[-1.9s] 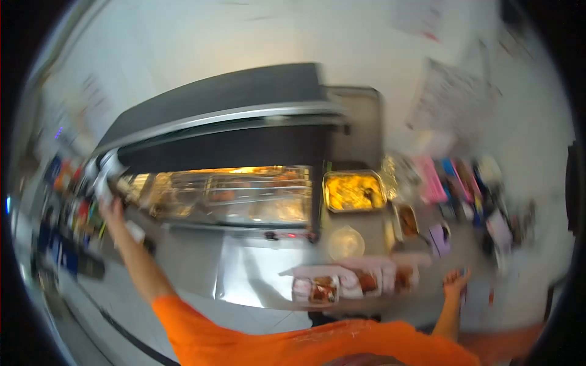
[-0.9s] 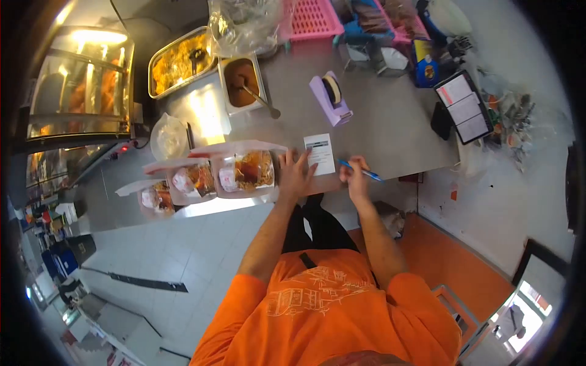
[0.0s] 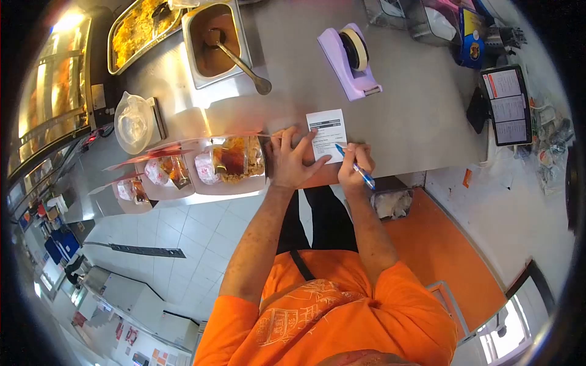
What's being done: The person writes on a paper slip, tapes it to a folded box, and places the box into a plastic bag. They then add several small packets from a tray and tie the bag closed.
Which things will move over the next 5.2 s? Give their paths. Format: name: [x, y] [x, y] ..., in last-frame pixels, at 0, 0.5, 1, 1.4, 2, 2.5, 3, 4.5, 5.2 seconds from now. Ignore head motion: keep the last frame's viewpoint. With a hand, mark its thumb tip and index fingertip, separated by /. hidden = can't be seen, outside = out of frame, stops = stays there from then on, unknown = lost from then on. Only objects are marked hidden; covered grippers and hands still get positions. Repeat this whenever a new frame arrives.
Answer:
white paper slip: [327, 135] [328, 136] [343, 137] stops
blue pen: [355, 167] [362, 168] [345, 137] [330, 112] stops
red takeaway box: [231, 161] [231, 161] [231, 161] [236, 165] [263, 144] [276, 133] [280, 141] [287, 131] [320, 120]
left hand: [324, 158]/[314, 133] [327, 160]/[315, 133] [317, 167]/[309, 152] [233, 232]/[222, 230] [260, 167]/[223, 153] [245, 157]/[228, 137] [230, 164]/[233, 147] [286, 178]/[278, 148] [329, 204]/[315, 158]
right hand: [347, 148]/[344, 153] [349, 143]/[351, 153] [285, 142]/[268, 108] [261, 188]/[232, 181] [285, 155]/[305, 123] [302, 135]/[308, 121] [318, 127]/[316, 123] [380, 88]/[374, 87] [344, 175]/[350, 177]

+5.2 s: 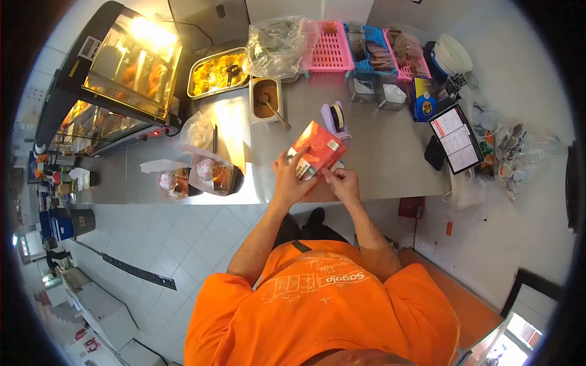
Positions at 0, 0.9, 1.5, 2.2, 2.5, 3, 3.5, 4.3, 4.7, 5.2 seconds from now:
red takeaway box: [316, 151] [393, 158] stops
red takeaway box: [214, 175] [221, 175] [248, 179] [249, 177] [257, 178] [254, 178] [283, 180] [294, 155] [345, 164] [402, 148]
left hand: [315, 180]/[309, 149] [245, 190]/[246, 182] [232, 186]/[215, 177] [221, 183]/[224, 180] [233, 187]/[230, 174] [240, 200]/[247, 185] [278, 203]/[281, 179] [298, 188]/[290, 155] [350, 200]/[336, 163] [324, 166]/[307, 151]
right hand: [325, 174]/[330, 180] [313, 142]/[315, 133] [263, 182]/[262, 165] [266, 167]/[268, 164] [272, 175]/[275, 167] [267, 192]/[261, 185] [344, 131]/[344, 133] [303, 177]/[309, 182] [360, 176]/[364, 165] [408, 145]/[414, 138]

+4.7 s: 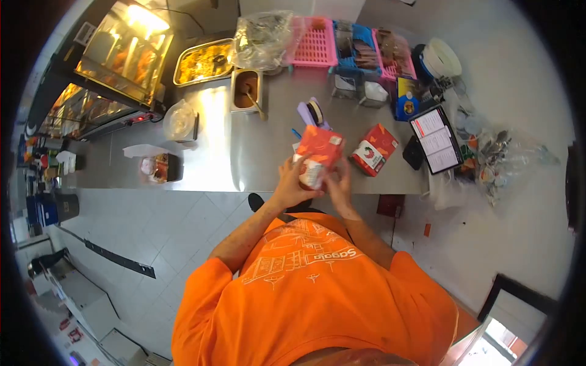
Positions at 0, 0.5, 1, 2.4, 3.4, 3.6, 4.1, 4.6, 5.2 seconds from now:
white paper slip: [305, 158] [304, 159] [285, 160] [382, 148] [376, 145] stops
red takeaway box: [317, 156] [377, 144] [380, 144] [377, 145] [370, 145] stops
red takeaway box: [157, 167] [157, 167] [157, 167] [157, 167] [200, 163] [207, 158] [211, 159] [200, 164] [205, 171]
left hand: [318, 191]/[306, 154] [298, 157]/[282, 142] [277, 163]/[267, 146] [347, 156]/[348, 141] [179, 167]/[174, 158] [178, 166]/[184, 158] [184, 164]/[190, 161] [188, 173]/[181, 155] [209, 195]/[210, 179]
right hand: [330, 168]/[336, 158] [382, 141]/[389, 135] [328, 140]/[329, 141] [387, 146]/[390, 150] [207, 158]/[208, 151] [226, 146]/[229, 142] [226, 141]/[225, 140] [215, 160]/[206, 142] [229, 176]/[219, 172]

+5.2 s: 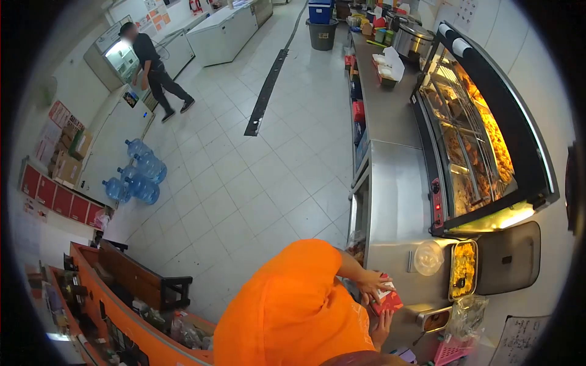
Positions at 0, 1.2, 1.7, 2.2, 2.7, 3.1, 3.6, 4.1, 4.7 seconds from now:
white paper slip: outside outside outside outside outside outside [390, 335] [390, 353] [391, 354]
red takeaway box: outside outside outside outside outside outside [393, 335] [394, 350] [394, 353]
red takeaway box: [385, 296] [393, 320] [398, 339] [391, 330] [387, 328] [387, 328] hidden hidden hidden
left hand: [365, 301]/[380, 305] [376, 325]/[396, 318] [379, 345]/[400, 340] [378, 339]/[395, 324] outside outside [408, 324]/[402, 327] [389, 358]/[412, 349] [368, 363]/[397, 353]
right hand: [378, 321]/[383, 312] outside/[390, 365] [389, 356]/[383, 355] outside outside outside [394, 347]/[394, 343] [396, 348]/[397, 342] outside

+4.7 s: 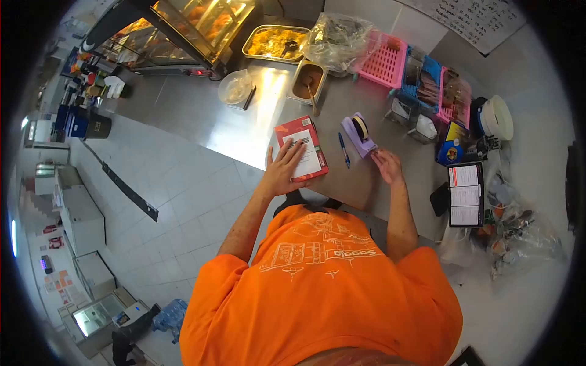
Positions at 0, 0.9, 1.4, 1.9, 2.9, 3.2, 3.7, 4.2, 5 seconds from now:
white paper slip: [302, 153] [303, 155] [303, 155] [351, 203] [424, 182] stops
red takeaway box: [301, 149] [298, 150] [302, 151] [354, 196] [420, 180] stops
thin clear plastic glove: hidden hidden hidden hidden [430, 126] [442, 124] [450, 109] [460, 104] [468, 137]
left hand: [308, 183]/[304, 145] [304, 184]/[302, 147] [276, 151]/[270, 137] [345, 160]/[364, 175] [427, 150]/[422, 136] [434, 141]/[429, 123] [448, 129]/[451, 121] [432, 136]/[427, 129] [460, 131]/[461, 130]
right hand: [382, 149]/[380, 149] [309, 176]/[319, 182] [346, 149]/[345, 143] [383, 195]/[363, 185] [428, 124]/[432, 126] [448, 121]/[448, 122] [462, 119]/[459, 116] [467, 122]/[466, 118] [474, 149]/[477, 138]

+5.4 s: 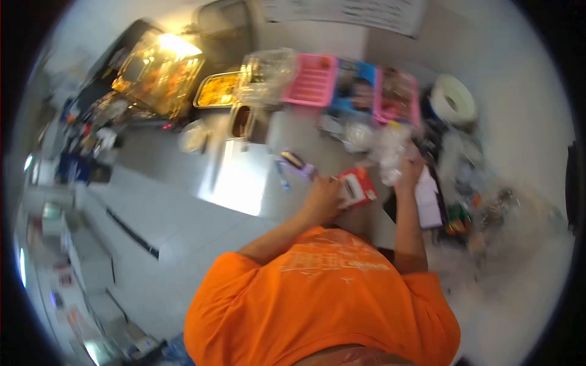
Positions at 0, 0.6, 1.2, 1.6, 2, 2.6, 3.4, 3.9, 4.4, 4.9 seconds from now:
white paper slip: [349, 190] [349, 190] [350, 190] [351, 189] [341, 192] [350, 214] stops
red takeaway box: [353, 189] [357, 188] [357, 188] [349, 191] [344, 191] [348, 208] stops
thin clear plastic glove: [394, 151] [338, 157] [332, 181] [343, 175] hidden hidden hidden hidden hidden hidden
white plastic bag: [461, 160] [461, 160] [461, 160] [461, 160] [461, 160] [461, 160] [461, 160] [471, 171] [470, 168] [489, 173]
left hand: [345, 197]/[340, 181] [340, 198]/[339, 186] [339, 209]/[341, 185] [335, 187]/[337, 181] [353, 172]/[357, 172] [323, 171]/[327, 163] [458, 197]/[463, 188] [455, 185]/[456, 182] [451, 195]/[455, 187] [533, 138]/[535, 134]
right hand: [401, 152]/[402, 142] [351, 169]/[345, 162] [339, 185]/[338, 172] [347, 200]/[363, 176] [359, 207]/[375, 208] [404, 234]/[406, 231] [416, 286]/[414, 283] [423, 309]/[421, 305] [428, 295]/[425, 292] [427, 305]/[426, 303]

